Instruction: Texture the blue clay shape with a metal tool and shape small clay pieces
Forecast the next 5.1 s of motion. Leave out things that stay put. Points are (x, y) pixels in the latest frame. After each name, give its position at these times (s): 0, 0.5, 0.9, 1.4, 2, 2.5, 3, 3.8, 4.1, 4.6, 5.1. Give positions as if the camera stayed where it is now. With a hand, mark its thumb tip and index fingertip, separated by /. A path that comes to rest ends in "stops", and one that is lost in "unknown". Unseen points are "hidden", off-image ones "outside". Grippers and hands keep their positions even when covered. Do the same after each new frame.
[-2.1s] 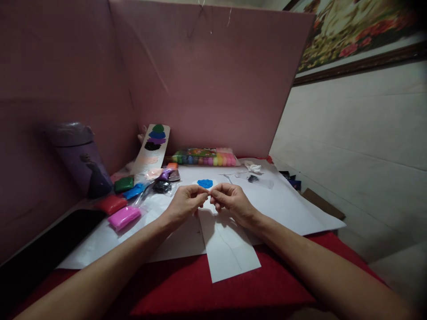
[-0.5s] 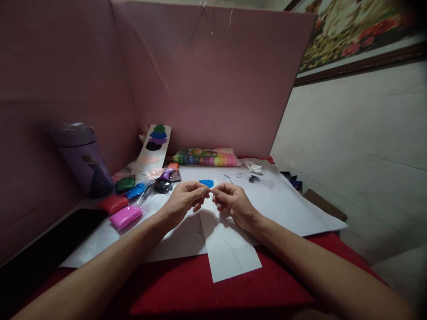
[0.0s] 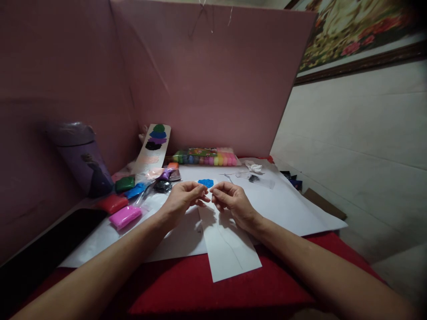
left hand: (209, 186)/(208, 191) (211, 190)/(211, 185) (214, 193)/(211, 191) (211, 190)/(207, 188) (211, 190)/(206, 189) (215, 196)/(209, 197) (208, 189)/(204, 191) (211, 190)/(210, 198) (213, 193)/(211, 196) (206, 186)/(202, 187) (212, 191)/(212, 195)
right hand: (213, 189)/(211, 193) (213, 188)/(217, 193) (212, 188)/(217, 195) (211, 189)/(216, 194) (208, 194)/(210, 189) (208, 198)/(208, 199) (212, 190)/(212, 192) (208, 195)/(211, 195) (207, 197)/(210, 196) (213, 188)/(217, 189) (207, 196)/(208, 194)

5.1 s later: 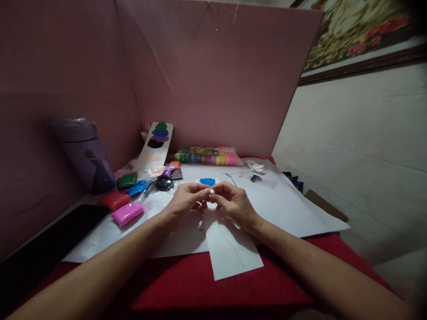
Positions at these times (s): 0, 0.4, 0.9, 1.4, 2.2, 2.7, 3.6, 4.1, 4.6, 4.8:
left hand: (214, 190)/(214, 194) (212, 187)/(213, 193) (216, 191)/(215, 195) (216, 192)/(212, 193) (215, 190)/(212, 189) (212, 187)/(209, 185) (211, 185)/(208, 189) (213, 188)/(213, 185) (210, 183)/(208, 177) (213, 188)/(211, 187)
right hand: (210, 195)/(210, 193) (211, 192)/(214, 192) (212, 190)/(214, 192) (214, 188)/(215, 190) (215, 188)/(213, 193) (216, 188)/(215, 192) (216, 187)/(214, 191) (214, 190)/(215, 196) (217, 189)/(210, 189) (215, 195)/(208, 191)

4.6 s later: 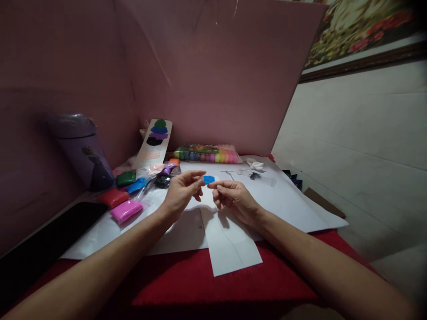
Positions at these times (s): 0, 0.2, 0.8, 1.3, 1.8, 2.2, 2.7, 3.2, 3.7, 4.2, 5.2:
left hand: (209, 180)/(208, 174) (212, 185)/(210, 184) (210, 181)/(207, 184) (212, 185)/(211, 182) (211, 180)/(208, 183) (212, 189)/(208, 180) (214, 188)/(210, 185) (215, 189)/(212, 193) (211, 187)/(207, 185) (213, 187)/(208, 184) (214, 191)/(212, 190)
right hand: (216, 186)/(210, 186) (214, 192)/(207, 188) (216, 184)/(216, 191) (217, 184)/(216, 190) (217, 184)/(217, 189) (218, 182)/(219, 192) (211, 192)/(214, 185) (208, 193)/(210, 194) (213, 188)/(215, 188) stops

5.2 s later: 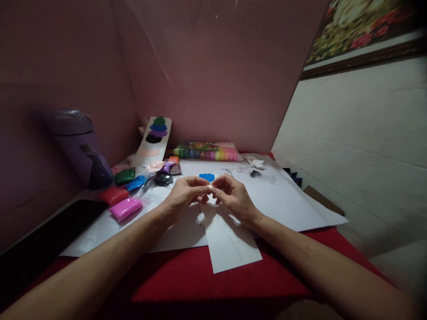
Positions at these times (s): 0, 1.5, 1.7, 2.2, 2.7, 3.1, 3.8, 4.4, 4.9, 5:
left hand: (214, 189)/(211, 187) (212, 186)/(207, 185) (209, 184)/(204, 181) (214, 186)/(210, 184) (214, 183)/(211, 193) (216, 188)/(214, 193) (210, 183)/(207, 181) (214, 187)/(212, 191) stops

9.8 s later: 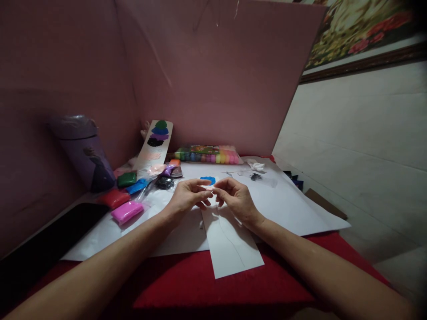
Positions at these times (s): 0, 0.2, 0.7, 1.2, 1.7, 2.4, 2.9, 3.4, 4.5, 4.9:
left hand: (217, 191)/(213, 184) (216, 189)/(213, 191) (215, 186)/(212, 187) (215, 187)/(211, 188) (213, 186)/(209, 185) (214, 188)/(210, 189) (215, 190)/(210, 189) (216, 191)/(210, 190) (215, 184)/(214, 200) (216, 189)/(211, 202)
right hand: (214, 187)/(215, 189) (213, 189)/(215, 189) (214, 189)/(215, 191) (214, 189)/(213, 190) (213, 189)/(213, 191) (212, 190)/(212, 191) (213, 191)/(212, 191) (213, 189)/(212, 191) (211, 195)/(210, 193) (211, 202)/(208, 195)

